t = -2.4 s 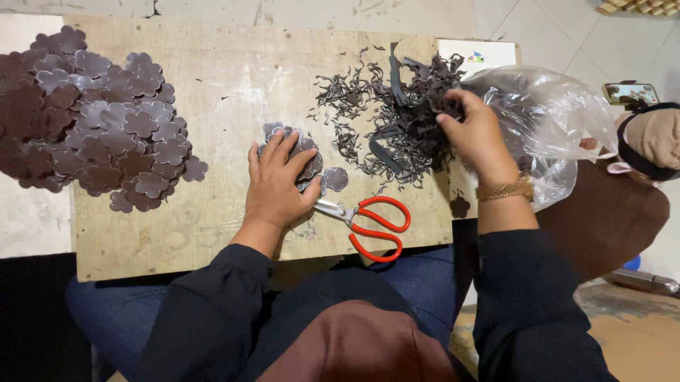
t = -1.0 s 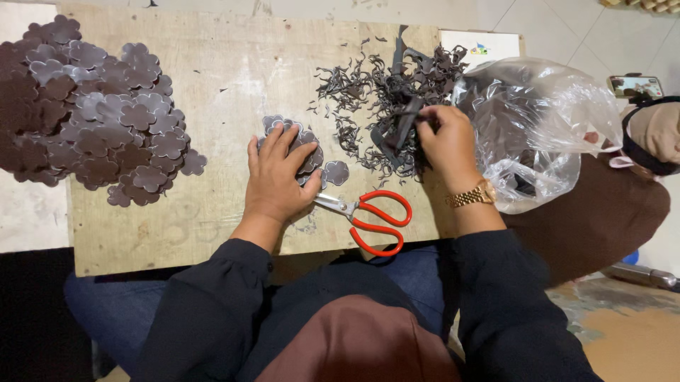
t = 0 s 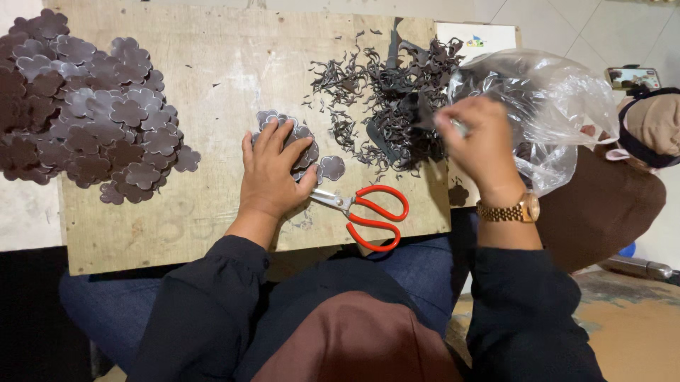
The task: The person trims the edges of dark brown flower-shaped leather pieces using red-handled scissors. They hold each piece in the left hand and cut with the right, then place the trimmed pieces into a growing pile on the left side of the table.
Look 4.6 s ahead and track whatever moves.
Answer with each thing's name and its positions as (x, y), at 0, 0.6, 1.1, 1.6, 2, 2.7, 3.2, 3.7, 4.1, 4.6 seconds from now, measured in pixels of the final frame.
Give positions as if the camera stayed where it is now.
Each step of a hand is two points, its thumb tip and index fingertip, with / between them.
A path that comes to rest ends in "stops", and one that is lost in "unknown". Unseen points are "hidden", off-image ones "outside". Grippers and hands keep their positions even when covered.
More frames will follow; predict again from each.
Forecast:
pile of dark leather trimmings: (395, 100) (392, 97) (401, 99) (401, 95) (414, 97) (426, 108) (410, 119) (419, 111) (440, 98) (434, 93)
right hand: (435, 123)/(441, 118) (383, 159)/(389, 122) (454, 81)/(456, 70) (388, 165)/(409, 109) (331, 114)/(333, 72) (389, 66)/(415, 44) (414, 41)/(443, 27) (320, 130)/(322, 97) (375, 106)/(384, 77) (386, 115)/(390, 83)

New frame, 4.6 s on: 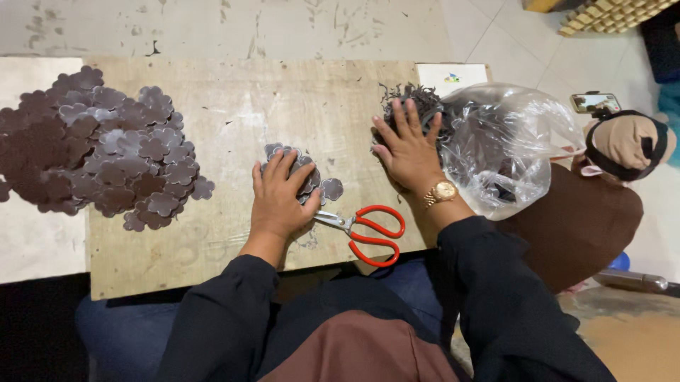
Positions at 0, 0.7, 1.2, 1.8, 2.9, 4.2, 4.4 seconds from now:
red-handled scissors: (359, 229) (359, 229) (351, 235) (422, 219) (419, 198) (406, 196) (407, 193)
pile of dark leather trimmings: (416, 127) (398, 140) stops
small stack of leather flower pieces: (294, 174) (294, 174) (291, 184) (325, 185) (334, 162) stops
left hand: (318, 193)/(311, 165) (297, 257)/(259, 177) (291, 246)/(253, 159) (334, 229)/(319, 170) (329, 191)/(315, 164) (309, 179)/(310, 169) (316, 189)/(313, 168)
right hand: (375, 148)/(377, 119) (330, 206)/(331, 184) (354, 265)/(356, 241) (395, 232)/(404, 226) (404, 195)/(415, 190) (387, 199)/(402, 186) (393, 199)/(403, 185)

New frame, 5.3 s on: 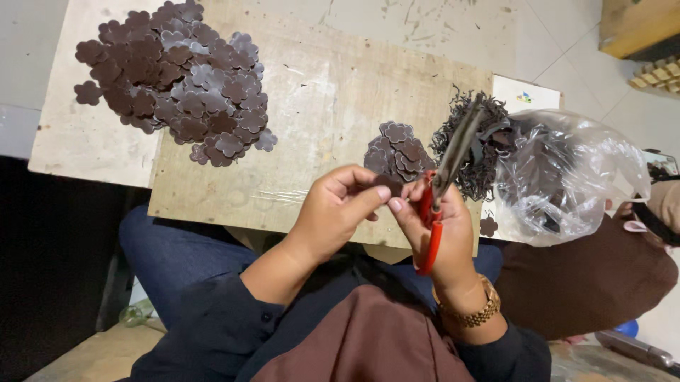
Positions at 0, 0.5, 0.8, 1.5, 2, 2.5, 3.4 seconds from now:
red-handled scissors: (438, 193) (398, 223) (392, 225) (392, 223) (392, 225) stops
single brown leather flower piece: (388, 188) (375, 172) (369, 172) (372, 173) (372, 177) (370, 177) (375, 187)
left hand: (383, 188)/(385, 181) (373, 175)/(371, 165) (367, 174)/(365, 164) (374, 177)/(372, 166) (375, 178)/(372, 169) (373, 178)/(369, 166) (378, 189)/(373, 184)
right hand: (396, 204)/(414, 195) (373, 251)/(370, 219) (392, 248)/(362, 225) (408, 245)/(372, 244) (405, 241)/(382, 255) (401, 241)/(382, 256) (403, 243)/(370, 246)

